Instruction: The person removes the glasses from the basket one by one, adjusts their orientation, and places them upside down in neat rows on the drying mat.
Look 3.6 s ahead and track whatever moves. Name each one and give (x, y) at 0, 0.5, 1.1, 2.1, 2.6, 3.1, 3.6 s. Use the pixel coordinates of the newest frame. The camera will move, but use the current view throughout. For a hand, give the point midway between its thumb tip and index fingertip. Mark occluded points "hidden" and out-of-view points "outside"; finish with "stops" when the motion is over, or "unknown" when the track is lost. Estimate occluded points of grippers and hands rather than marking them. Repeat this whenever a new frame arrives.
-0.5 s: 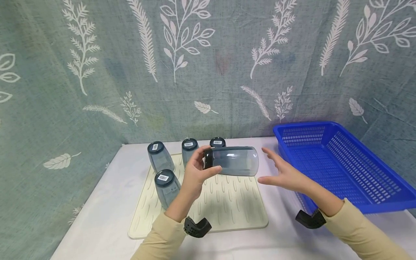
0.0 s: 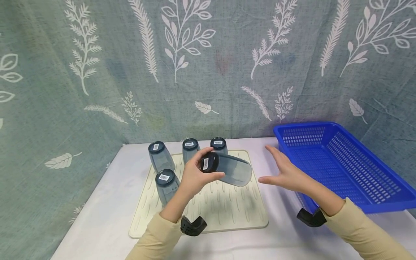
translucent blue-gray drinking glass: (227, 168) (221, 173) (217, 180) (212, 183) stops
left hand: (211, 160) (211, 162) (213, 167) (211, 171) (212, 172) (211, 172) (205, 162)
right hand: (254, 161) (252, 155) (249, 147) unknown

